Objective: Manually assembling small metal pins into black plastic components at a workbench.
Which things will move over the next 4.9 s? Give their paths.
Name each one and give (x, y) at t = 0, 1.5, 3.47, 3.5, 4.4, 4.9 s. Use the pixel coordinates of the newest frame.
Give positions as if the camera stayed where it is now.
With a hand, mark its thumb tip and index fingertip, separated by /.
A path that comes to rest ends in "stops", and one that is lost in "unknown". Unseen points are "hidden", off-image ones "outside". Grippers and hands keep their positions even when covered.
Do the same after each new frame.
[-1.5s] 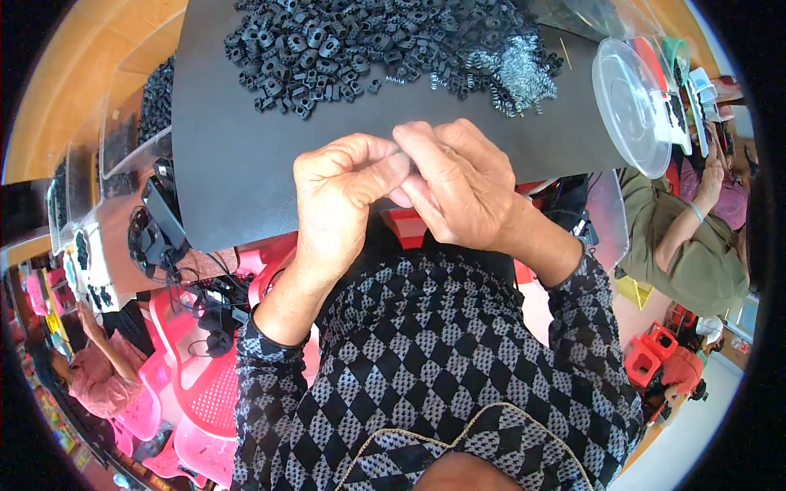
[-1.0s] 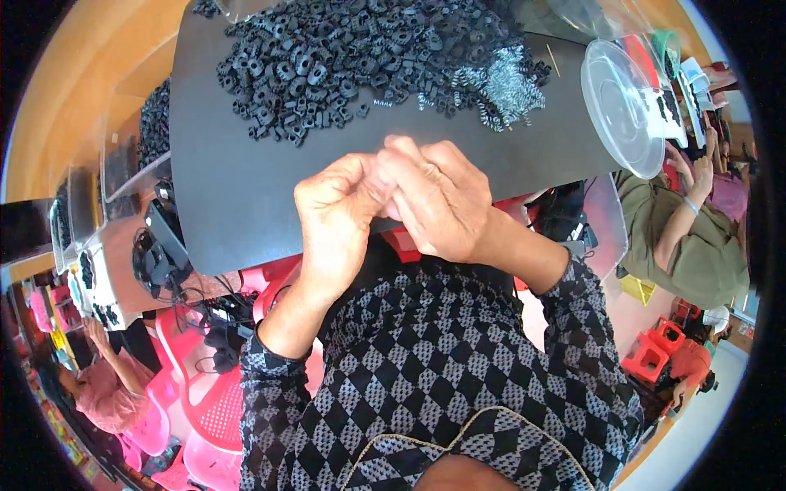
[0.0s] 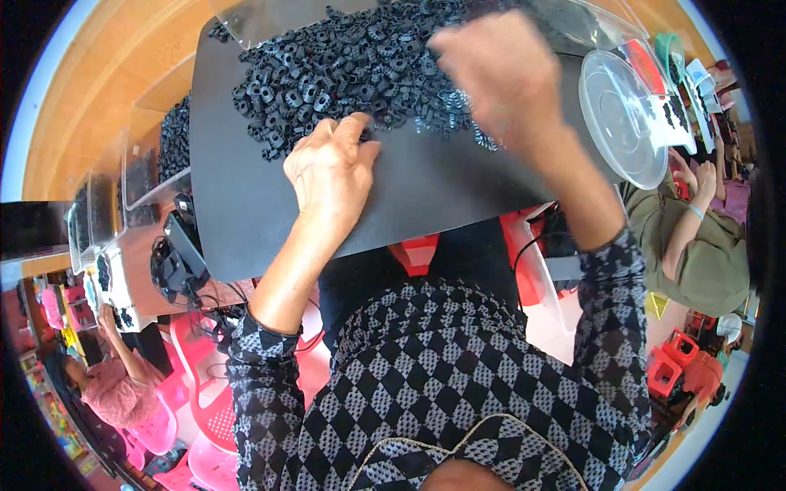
black plastic cord lock: hidden hidden (391, 178) (391, 178) (379, 179) (373, 180)
small metal spring: hidden (434, 129) (395, 177) (395, 176) (383, 177) (377, 178)
left hand: (372, 147)/(366, 122) (384, 116)/(387, 111) (395, 186)/(385, 171) (395, 186)/(385, 171) unknown
right hand: (465, 53)/(461, 46) (446, 139)/(451, 128) (481, 137)/(480, 127) (477, 137)/(476, 127) (442, 143)/(442, 131) (423, 152)/(421, 141)

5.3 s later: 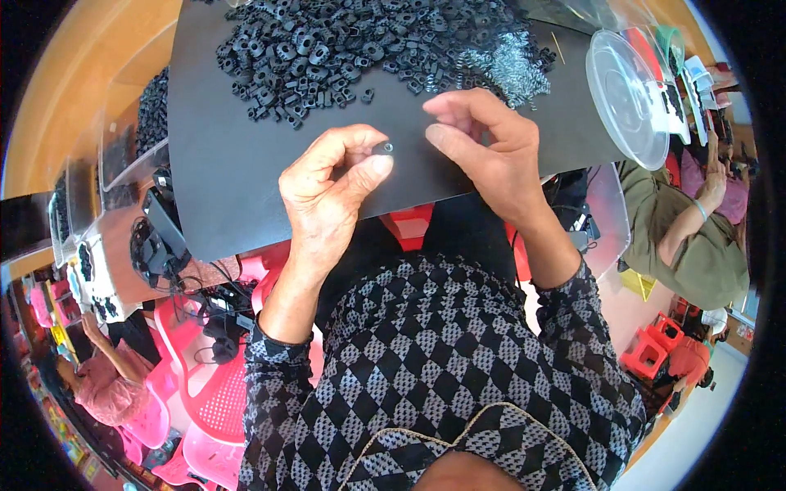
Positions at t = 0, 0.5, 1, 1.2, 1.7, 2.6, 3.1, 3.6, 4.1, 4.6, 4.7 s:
black plastic cord lock: (383, 149) (389, 154) (392, 160) (394, 160) (395, 158) (400, 173) (410, 175) (403, 168) (410, 161) (262, 154) (187, 218)
left hand: (388, 162)/(377, 140) (395, 167)/(387, 143) (397, 173)/(390, 152) (398, 173)/(392, 153) (396, 167)/(389, 151) (399, 181)/(394, 167) (409, 182)/(404, 170) (404, 175)/(396, 162) (409, 168)/(402, 157) (253, 178)/(263, 153) (187, 251)/(201, 212)
right hand: (435, 133)/(438, 115) (412, 144)/(409, 136) (415, 154)/(412, 144) (416, 152)/(413, 140) (414, 152)/(412, 144) (417, 169)/(426, 165) (430, 171)/(431, 166) (422, 164)/(420, 158) (434, 165)/(431, 150) (307, 217)/(213, 106) (255, 272)/(96, 216)

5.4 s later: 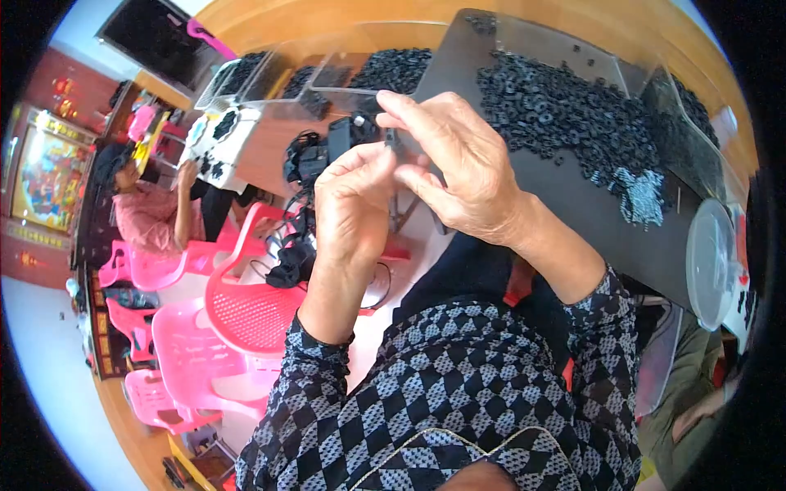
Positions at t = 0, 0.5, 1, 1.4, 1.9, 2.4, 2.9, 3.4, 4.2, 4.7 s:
black plastic cord lock: (392, 139) (363, 158) (369, 156) (342, 122) (344, 150) (349, 150) (363, 149) (355, 158) (387, 162) (463, 151)
left hand: (382, 159)/(395, 151) (335, 178)/(350, 133) (347, 165)/(342, 131) (317, 135)/(327, 105) (331, 149)/(341, 141) (333, 155)/(343, 141) (341, 155)/(360, 137) (338, 161)/(353, 146) (376, 168)/(387, 165) (458, 156)/(463, 151)
right hand: (413, 164)/(399, 98) (386, 170)/(369, 105) (374, 163)/(364, 123) (353, 134)/(335, 92) (379, 137)/(374, 87) (365, 162)/(349, 90) (359, 160)/(337, 120) (359, 167)/(334, 137) (466, 109)/(449, 133) (550, 153)/(537, 155)

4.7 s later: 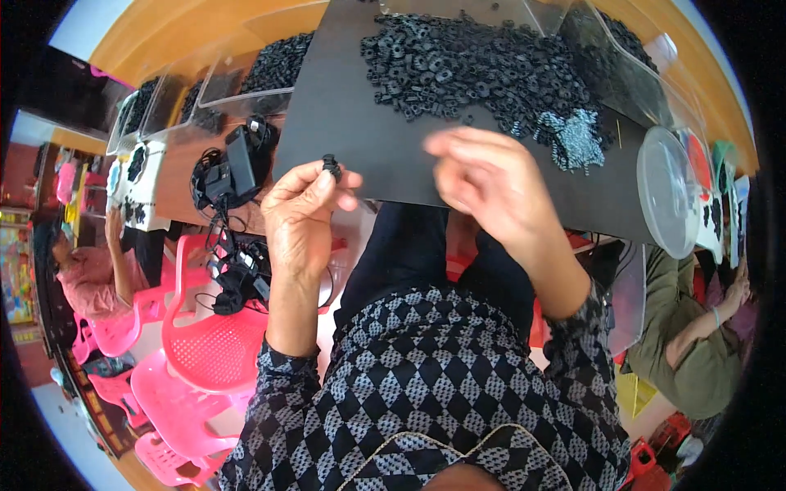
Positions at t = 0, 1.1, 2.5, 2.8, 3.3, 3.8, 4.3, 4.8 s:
black plastic cord lock: (330, 167) (266, 188) hidden hidden hidden hidden hidden hidden
left hand: (325, 176)/(332, 166) (260, 189)/(266, 187) (549, 113)/(542, 113) (542, 112)/(537, 113) (531, 110)/(534, 99) (526, 71)/(526, 58) (521, 70)/(515, 61) (531, 82)/(525, 80)
right hand: (452, 140)/(434, 146) (273, 173)/(289, 175) (664, 78)/(660, 79) (686, 72)/(689, 72) (589, 102)/(590, 97) (563, 105)/(566, 96) (551, 95)/(555, 84) (541, 98)/(547, 83)

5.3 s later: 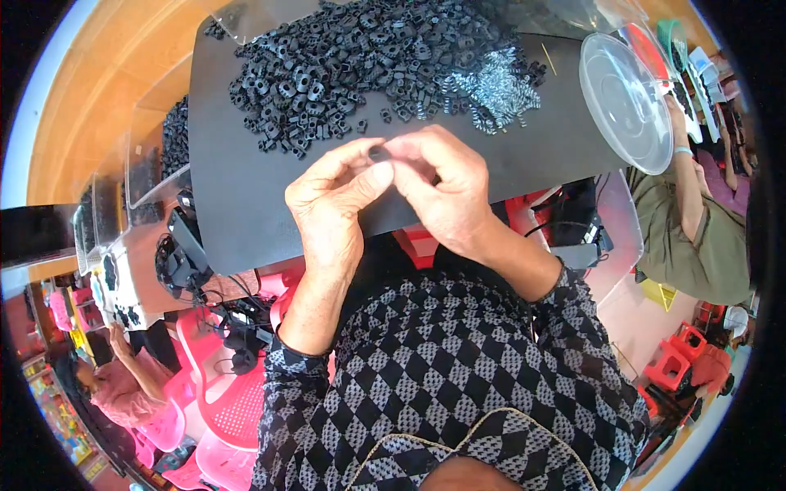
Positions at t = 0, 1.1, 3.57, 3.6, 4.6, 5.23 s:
black plastic cord lock: (378, 153) (330, 184) (363, 163) (364, 163) hidden (339, 183)
small metal spring: hidden hidden (411, 115) (410, 115) hidden (343, 180)
left hand: (386, 169)/(373, 143) (339, 191)/(330, 173) unknown
right hand: (389, 166)/(394, 154) (373, 147)/(373, 134) (423, 113)/(423, 104) (422, 113)/(421, 104) (378, 185)/(381, 171) (362, 137)/(366, 125)

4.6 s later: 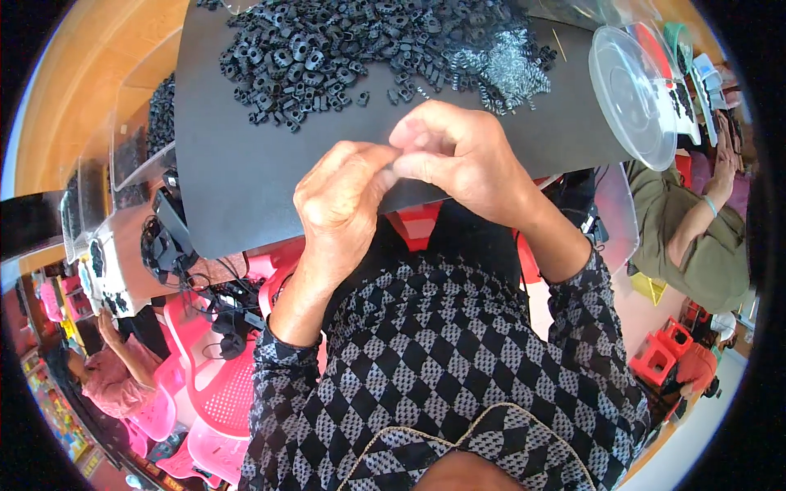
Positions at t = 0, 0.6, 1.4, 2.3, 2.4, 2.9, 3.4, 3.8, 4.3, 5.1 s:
black plastic cord lock: hidden (355, 153) (351, 161) (365, 153) (366, 150) (369, 164) (409, 144) (485, 152) (398, 167) (383, 159)
left hand: (391, 171)/(393, 155) (364, 165)/(352, 140) (361, 172)/(352, 151) (377, 165)/(363, 146) (377, 164)/(363, 146) (376, 174)/(366, 158) (415, 166)/(397, 142) (468, 186)/(466, 151) (402, 178)/(397, 162) (390, 169)/(382, 147)
right hand: (405, 158)/(410, 140) (383, 100)/(388, 86) (368, 147)/(369, 145) (379, 146)/(380, 145) (381, 145)/(381, 143) (389, 156)/(387, 151) (440, 142)/(432, 123) (516, 157)/(519, 126) (421, 163)/(420, 156) (408, 156)/(406, 145)

